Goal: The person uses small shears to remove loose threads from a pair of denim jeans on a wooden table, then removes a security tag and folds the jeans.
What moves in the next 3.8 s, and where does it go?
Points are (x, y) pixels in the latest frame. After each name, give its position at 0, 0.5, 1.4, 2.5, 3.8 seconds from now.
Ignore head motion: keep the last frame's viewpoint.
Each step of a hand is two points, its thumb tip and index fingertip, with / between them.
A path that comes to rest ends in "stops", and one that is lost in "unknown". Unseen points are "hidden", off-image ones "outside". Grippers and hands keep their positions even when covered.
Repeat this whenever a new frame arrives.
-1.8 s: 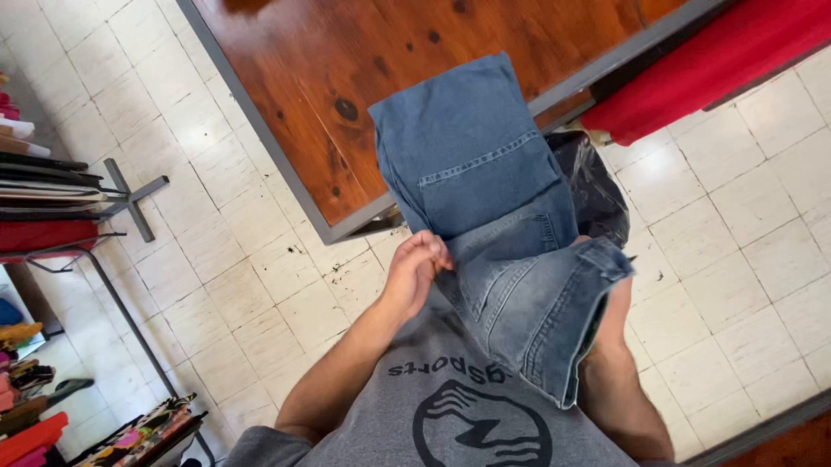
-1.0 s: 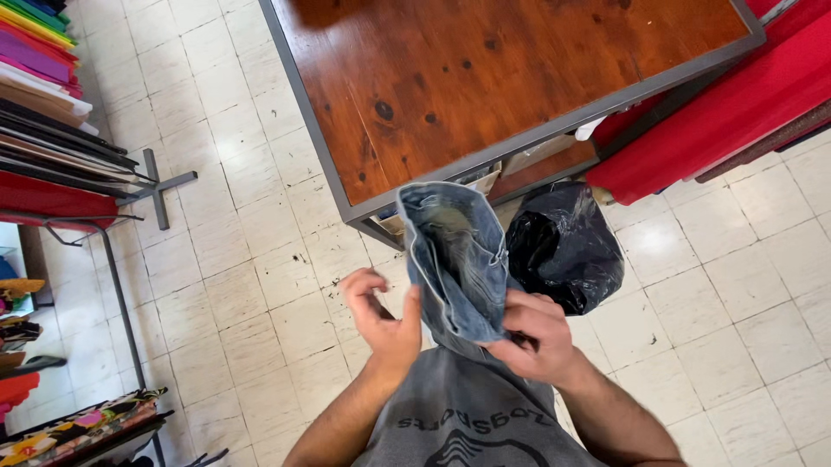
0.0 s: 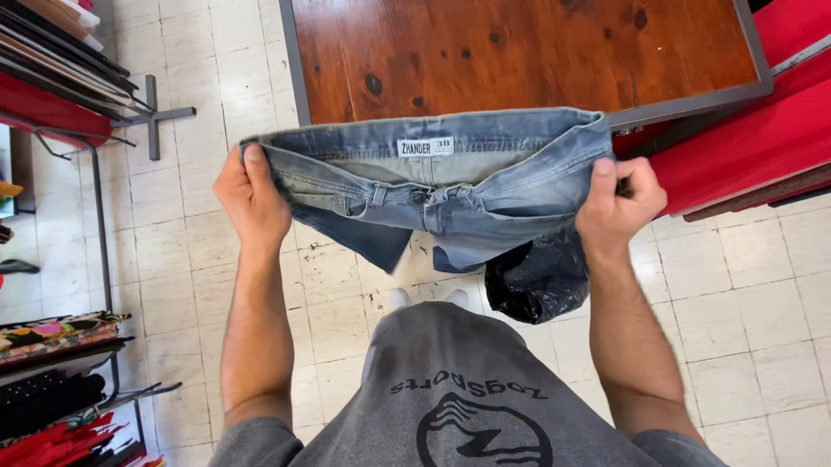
blue denim jeans: (428, 192) (438, 87) (428, 89) (424, 66) (421, 64)
small blue-handled shears: (539, 170) (650, 43) (460, 25) (468, 2) (463, 25)
left hand: (246, 146)/(269, 172) (242, 29)/(258, 70) (448, 69)/(425, 49) (444, 26)/(441, 25) (433, 23)/(441, 22)
right hand: (604, 157)/(602, 180) (638, 2)/(638, 50) (456, 24)/(446, 15) (451, 6)/(452, 0) (446, 30)/(451, 37)

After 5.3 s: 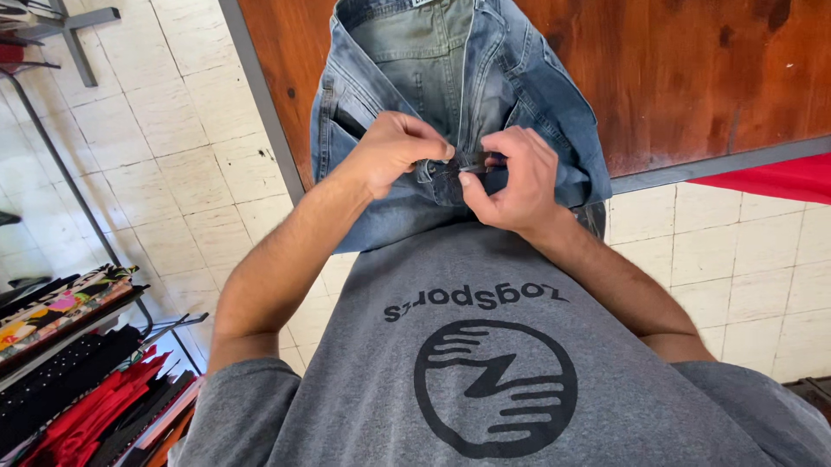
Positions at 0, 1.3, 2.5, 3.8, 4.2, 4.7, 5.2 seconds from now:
blue denim jeans: (454, 119) (453, 133) (453, 140) (456, 141) (456, 141) (457, 142) (457, 128)
small blue-handled shears: (488, 163) (478, 209) (474, 207) (476, 199) (486, 204) (516, 185) (518, 125)
left hand: (453, 153)/(449, 148) (456, 194)/(453, 191) (454, 197)/(454, 196) (457, 189)/(454, 190) (461, 186)/(453, 194) (462, 156)/(450, 166) (466, 154)/(466, 106)
right hand: (461, 171)/(484, 137) (463, 209)/(475, 192) (463, 212)/(472, 198) (467, 204)/(475, 199) (464, 204)/(483, 192) (484, 188)/(515, 168) (489, 124)/(503, 97)

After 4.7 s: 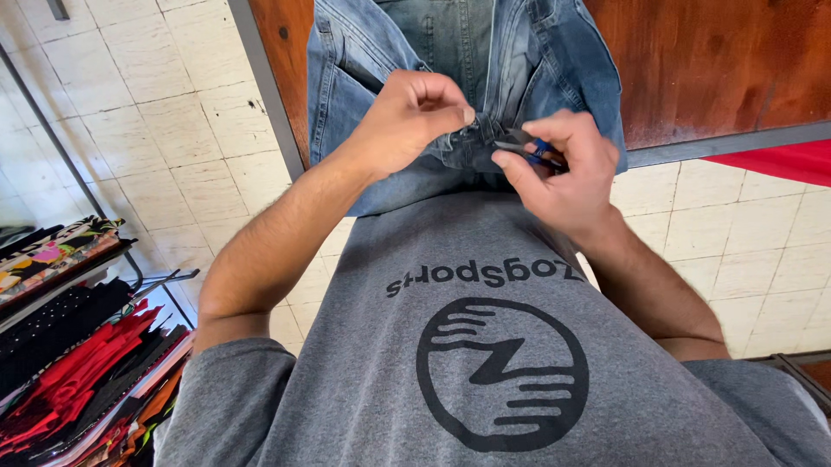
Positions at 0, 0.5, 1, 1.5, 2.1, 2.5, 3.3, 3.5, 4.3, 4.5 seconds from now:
blue denim jeans: (470, 97) (472, 81) (471, 83) (476, 85) (479, 93) (478, 96) (486, 96) stops
small blue-handled shears: (532, 149) (541, 80) (561, 38) (565, 85) (549, 98) (547, 99) (577, 92) (565, 95) (554, 102) (553, 103)
left hand: (475, 114)/(461, 125) (479, 112)/(485, 54) (469, 52)/(467, 30) (479, 51)/(474, 32) (491, 71)/(497, 49) (492, 73)/(499, 50) (493, 74)/(488, 55) (496, 79)/(496, 56) (494, 84)/(496, 66) (493, 84)/(495, 66)
right hand: (497, 151)/(533, 130) (508, 78)/(528, 46) (518, 36)/(526, 13) (538, 93)/(547, 55) (529, 96)/(532, 80) (529, 97)/(535, 85) (546, 89)/(559, 71) (540, 90)/(554, 76) (537, 94)/(548, 85) (537, 93)/(546, 90)

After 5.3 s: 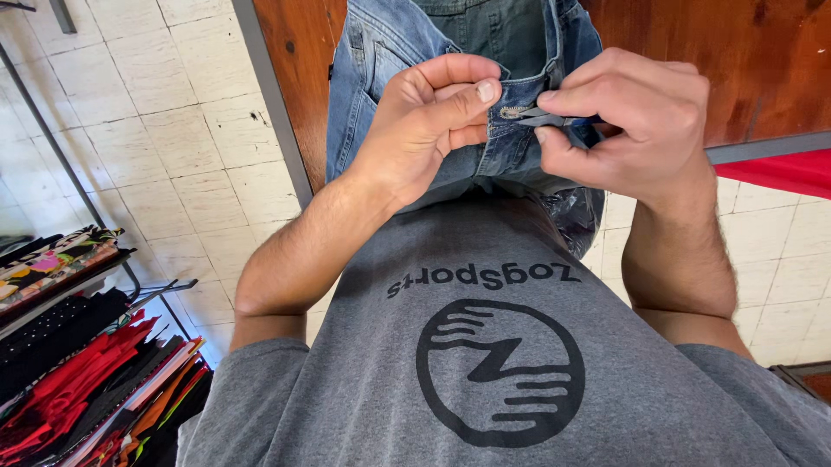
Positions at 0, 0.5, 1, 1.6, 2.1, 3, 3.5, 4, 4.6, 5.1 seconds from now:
blue denim jeans: (488, 110) (489, 110) (469, 108) (488, 82) (488, 81) (486, 83) (485, 82) (484, 100) stops
small blue-handled shears: (556, 118) (589, 105) (577, 143) (600, 141) (599, 124) (577, 133) (574, 131) (572, 132) (556, 176) (598, 153)
left hand: (494, 92)/(495, 76) (495, 93)/(496, 77) (456, 31)/(457, 0) (536, 109)/(532, 100) (514, 105)/(525, 91) (522, 123)/(517, 121) (527, 125)/(519, 124) (478, 86)/(451, 97) (476, 132)/(466, 159) (500, 143)/(504, 167)
right hand: (539, 112)/(546, 103) (552, 107)/(567, 80) (552, 144)/(547, 134) (557, 158)/(561, 143) (570, 131)/(561, 106) (560, 126)/(570, 105) (566, 126)/(570, 110) (535, 142)/(537, 124) (511, 191)/(512, 177) (519, 136)/(532, 134)

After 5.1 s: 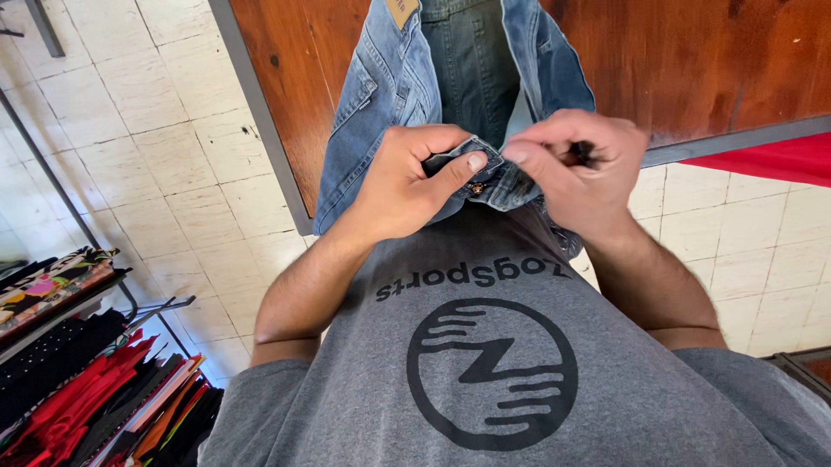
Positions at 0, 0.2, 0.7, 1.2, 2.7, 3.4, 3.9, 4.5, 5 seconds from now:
blue denim jeans: (461, 106) (460, 108) (456, 112) (459, 115) (460, 126) (460, 127) (461, 126) (463, 126) (454, 119)
small blue-handled shears: (578, 153) (570, 144) (513, 146) (506, 146) (520, 173) (520, 173) (525, 172) (531, 172) (518, 185)
left hand: (482, 148)/(487, 170) (483, 148)/(465, 174) (471, 139)/(461, 166) (477, 143)/(452, 171) (470, 189)/(475, 192) (472, 192)/(478, 196) (475, 195)/(482, 199) (473, 191)/(478, 193) (431, 173)/(447, 179)
right hand: (501, 139)/(513, 137) (504, 147)/(527, 131) (495, 168)/(495, 122) (500, 156)/(497, 131) (502, 190)/(512, 169) (500, 184)/(516, 172) (503, 179)/(516, 169) (500, 193)/(520, 166) (491, 160)/(489, 173)

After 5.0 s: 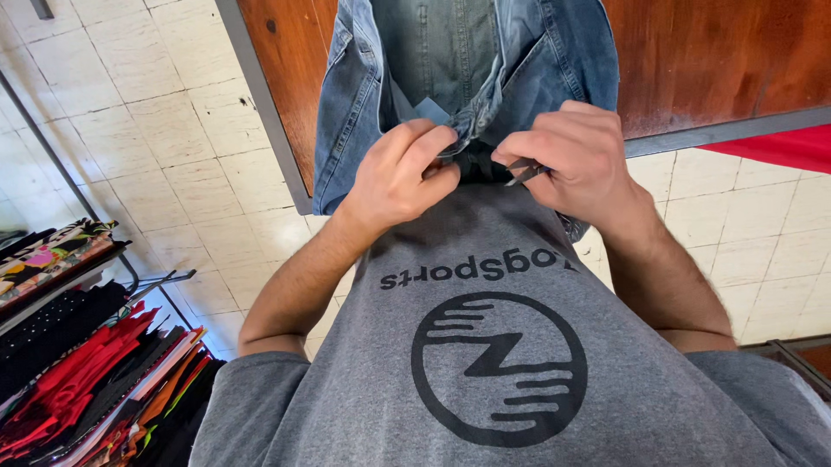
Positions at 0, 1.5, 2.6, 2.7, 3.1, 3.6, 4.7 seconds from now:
blue denim jeans: (465, 97) (472, 93) (473, 108) (473, 107) (478, 109) stops
small blue-handled shears: (530, 171) (530, 144) (531, 145) (530, 155) (507, 161) (506, 162) (553, 196)
left hand: (438, 156)/(454, 162) (466, 140)/(472, 148) (474, 167)/(473, 166) (472, 168)/(471, 165) (473, 170)/(478, 166) (462, 156)/(467, 151) (455, 147)/(445, 153)
right hand: (502, 143)/(499, 157) (497, 124)/(479, 119) (507, 161)/(524, 116) (523, 165)/(525, 136) (508, 166)/(510, 145) (506, 172)/(513, 148) (538, 144)/(538, 155)

